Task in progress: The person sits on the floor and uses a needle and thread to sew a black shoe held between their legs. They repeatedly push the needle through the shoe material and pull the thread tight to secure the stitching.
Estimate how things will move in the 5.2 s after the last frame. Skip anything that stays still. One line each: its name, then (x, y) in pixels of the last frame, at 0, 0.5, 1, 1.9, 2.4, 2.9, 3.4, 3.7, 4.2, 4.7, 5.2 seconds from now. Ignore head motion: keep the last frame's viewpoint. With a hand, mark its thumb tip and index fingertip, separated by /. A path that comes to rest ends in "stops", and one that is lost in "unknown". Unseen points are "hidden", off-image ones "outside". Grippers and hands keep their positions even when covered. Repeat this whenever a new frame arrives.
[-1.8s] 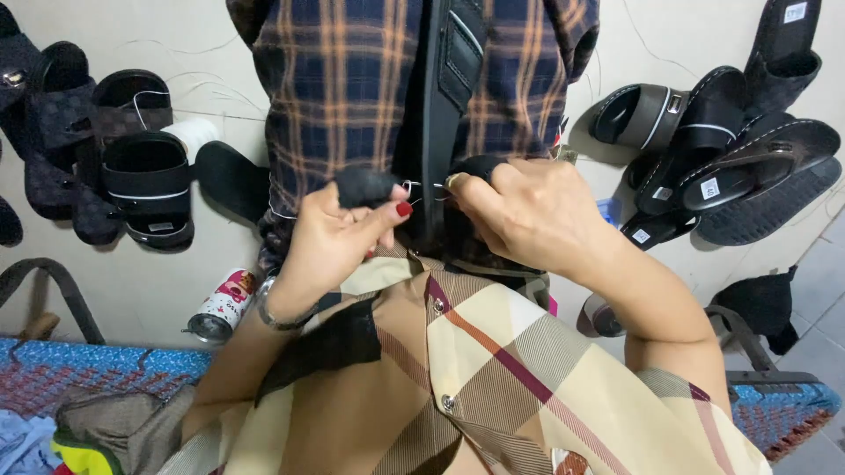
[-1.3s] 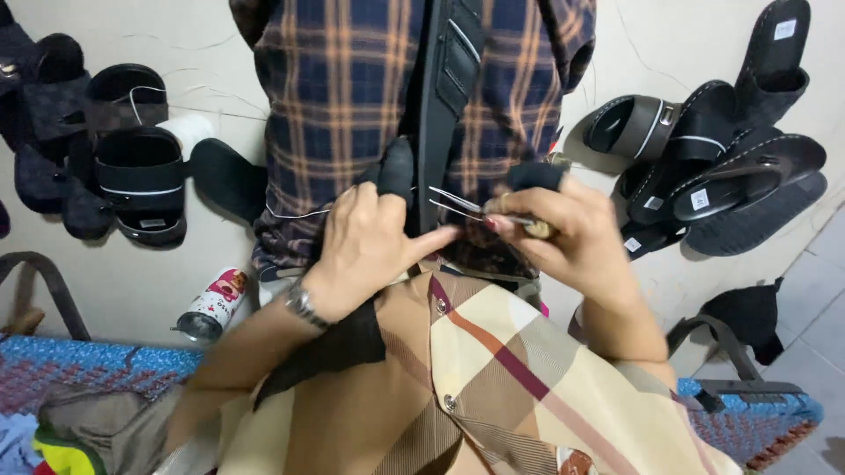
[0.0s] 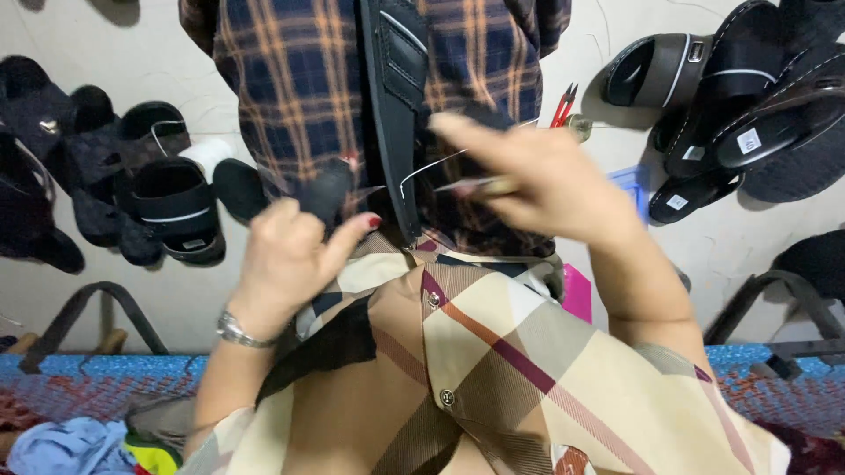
black slide sandal: (396, 92) (396, 92) (396, 92) (396, 92) (396, 92) (396, 92) (396, 92) (396, 92) (408, 115) (405, 140) (412, 130)
wooden-handled sewing awl: (494, 187) (511, 80) (476, 168) (429, 178) (528, 207) (504, 188) (491, 192) (484, 195) (464, 211) (435, 229) (519, 215)
white thread: (429, 166) (427, 158) (385, 198) (393, 208) (421, 186) (431, 187) (387, 175) (411, 180) (415, 219) (415, 219) (428, 221)
left hand: (354, 228)/(322, 246) (386, 232)/(343, 262) (348, 214)/(230, 76) (363, 232)/(368, 210) (404, 216)/(337, 163) (428, 232)/(357, 152) (205, 186)/(184, 230) (406, 230)/(321, 151) (406, 250)/(370, 237) (419, 263)/(370, 219) (434, 278)/(377, 202)
right hand: (503, 193)/(466, 144) (457, 72)/(475, 91) (483, 180)/(431, 162) (435, 191)/(434, 176) (567, 237)/(499, 185) (475, 206)/(456, 198) (805, 38)/(837, 58) (452, 188)/(445, 159) (454, 221)/(446, 188) (439, 235)/(431, 224) (467, 212)/(485, 167)

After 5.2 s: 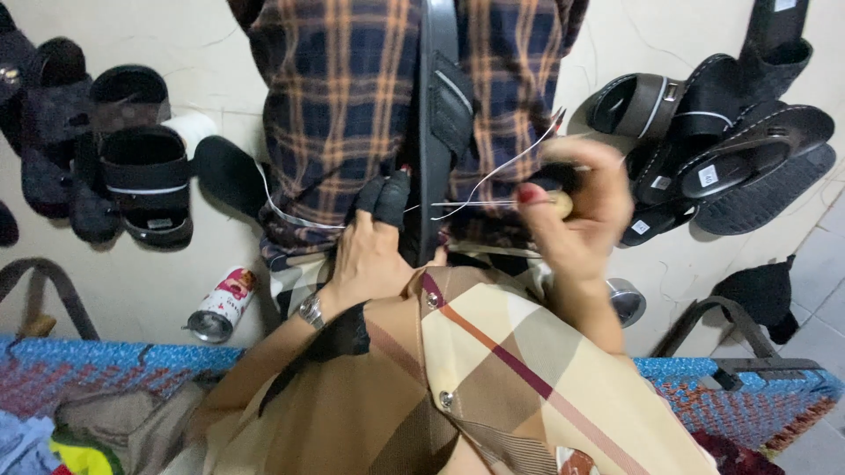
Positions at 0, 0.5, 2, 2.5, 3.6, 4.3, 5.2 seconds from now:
black slide sandal: (441, 121) (437, 119) (452, 140) (452, 140) (457, 128) (445, 132) (445, 132)
wooden-handled sewing awl: (552, 205) (564, 212) hidden (576, 182) (499, 210) (460, 209) (534, 217)
white thread: (452, 208) (459, 204) (458, 214) (449, 228) (448, 218) (416, 215) (453, 222)
left hand: (445, 270)/(397, 189) (462, 259)/(406, 216) (268, 184)/(260, 189) (416, 233)/(400, 184) (440, 268)/(429, 136) (408, 238)/(411, 223) (410, 227)/(400, 218)
right hand: (500, 199)/(524, 157) (501, 213)/(512, 185) (543, 173)/(550, 163) (565, 202)/(556, 208) (500, 251)/(460, 201) (465, 228)/(465, 210) (518, 254)/(513, 224)

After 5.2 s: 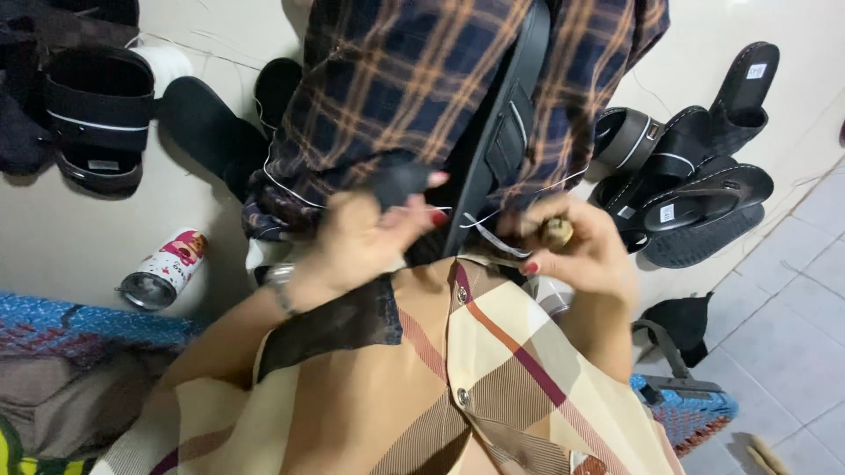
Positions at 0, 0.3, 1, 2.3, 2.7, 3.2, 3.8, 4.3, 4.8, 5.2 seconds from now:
wooden-handled sewing awl: (556, 231) (520, 228) (476, 218) (557, 242) (549, 245) (494, 251) (532, 232) (599, 170) (534, 213) (524, 214)
white thread: (473, 222) (420, 215) (425, 214) (471, 219) (472, 224) (467, 223) (465, 214) (477, 213) (467, 213) (467, 213)
left hand: (427, 220)/(416, 209) (154, 85)/(66, 61) (436, 250)/(438, 146) (458, 258)/(410, 221) (453, 254)/(419, 184) (417, 222)/(409, 176) (400, 250)/(345, 246) (388, 277)/(356, 288) (427, 260)/(458, 107) (459, 260)/(474, 121)
right hand: (533, 264)/(533, 234) (513, 241)/(487, 215) (475, 226)/(478, 209) (503, 275)/(515, 238) (496, 260)/(504, 253) (499, 229)/(485, 213) (506, 243)/(499, 200) (561, 152)/(565, 166) (513, 233)/(500, 195) (516, 240)/(494, 194)

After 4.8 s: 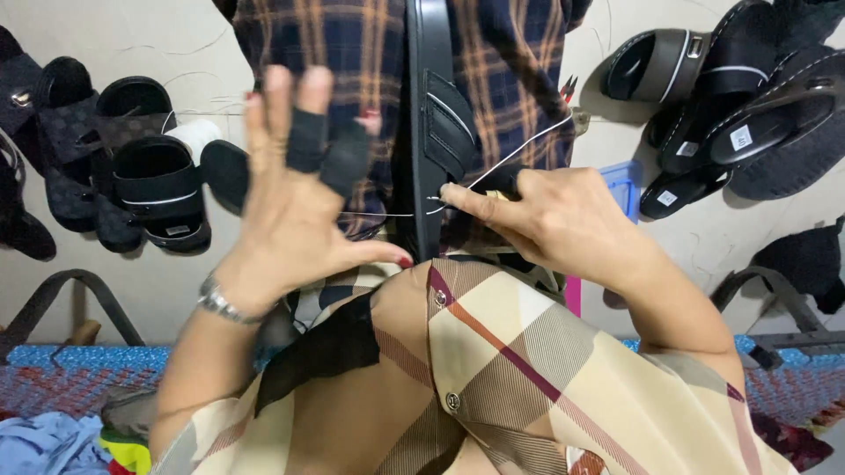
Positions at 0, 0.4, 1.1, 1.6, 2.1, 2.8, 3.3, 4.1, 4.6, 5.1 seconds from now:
wooden-handled sewing awl: (494, 197) (487, 199) (445, 199) (447, 203) (447, 203) (511, 215) (470, 232) (549, 179) (522, 183) (498, 187)
white thread: (429, 212) (429, 212) (408, 221) (413, 214) (408, 220) (434, 210) (438, 200) (430, 211) (426, 199) (434, 196)
left hand: (407, 265)/(370, 115) (433, 261)/(407, 119) (393, 228)/(393, 211) (407, 231)/(399, 215) (392, 219)/(387, 205) (431, 255)/(380, 197) (385, 222)/(359, 187) (393, 228)/(379, 202) (229, 163)/(224, 212) (431, 251)/(414, 102)
right hand: (479, 221)/(450, 188) (488, 227)/(447, 188) (454, 218)/(449, 201) (460, 220)/(439, 200) (461, 221)/(439, 206) (465, 233)/(476, 210) (516, 209)/(506, 193) (502, 224)/(501, 215) (572, 148)/(563, 104) (497, 205)/(452, 179)

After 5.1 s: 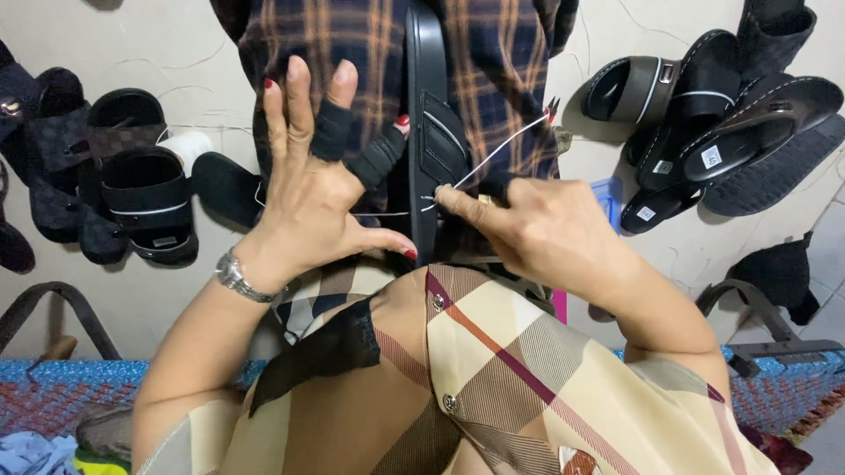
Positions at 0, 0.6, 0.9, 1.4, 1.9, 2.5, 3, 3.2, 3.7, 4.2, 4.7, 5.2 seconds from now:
wooden-handled sewing awl: (486, 201) (451, 201) (453, 196) (442, 197) (516, 210) (533, 205) (492, 230) (558, 239) (533, 211) (519, 232) (596, 131) (490, 196)
white thread: (425, 208) (396, 227) (399, 222) (402, 208) (434, 208) (440, 213) (439, 207) (431, 210) (435, 205) (435, 211) (423, 204) (431, 203)
left hand: (422, 262)/(407, 120) (351, 262)/(365, 238) (344, 258)/(327, 258) (414, 246)/(401, 220) (440, 260)/(383, 223) (438, 261)/(386, 241) (415, 255)/(389, 220) (277, 202)/(291, 173) (373, 231)/(324, 244) (391, 255)/(387, 234) (263, 251)/(271, 282) (418, 264)/(407, 106)
right hand: (485, 218)/(442, 193) (450, 213)/(452, 198) (455, 209)/(455, 195) (455, 213)/(442, 194) (466, 226)/(482, 204) (463, 238)/(487, 214) (495, 215)/(484, 197) (615, 197)/(617, 184) (536, 207)/(519, 162) (477, 240)/(473, 220) (544, 135)/(574, 107) (485, 208)/(449, 185)

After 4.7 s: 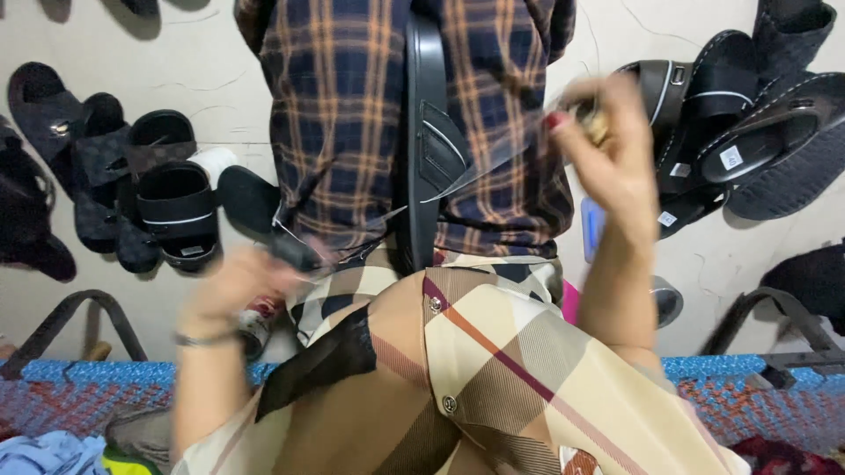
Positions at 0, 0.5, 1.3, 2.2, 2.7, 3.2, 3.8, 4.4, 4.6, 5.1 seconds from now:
wooden-handled sewing awl: (593, 123) (486, 187) (469, 193) (520, 192) (496, 212) (530, 188) (545, 142) (483, 189) (476, 184) (488, 197)
white thread: (425, 201) (431, 197) (418, 205) (437, 195) (436, 188) (435, 192) (437, 191) (423, 182) (423, 182) (431, 186)
left hand: (274, 248)/(282, 279) (421, 259)/(405, 104) (365, 234)/(379, 225) (433, 242)/(387, 161) (370, 211)/(347, 181) (379, 220)/(339, 241) (371, 274)/(351, 292) (422, 248)/(406, 99) (426, 248)/(404, 109) (359, 224)/(378, 211)
right hand: (542, 130)/(570, 101) (485, 201)/(447, 179) (492, 196)/(500, 173) (470, 217)/(492, 190) (534, 193)/(536, 168) (504, 199)/(499, 157) (500, 135)/(513, 128) (489, 205)/(442, 173) (481, 199)/(433, 162) (621, 123)/(619, 116)

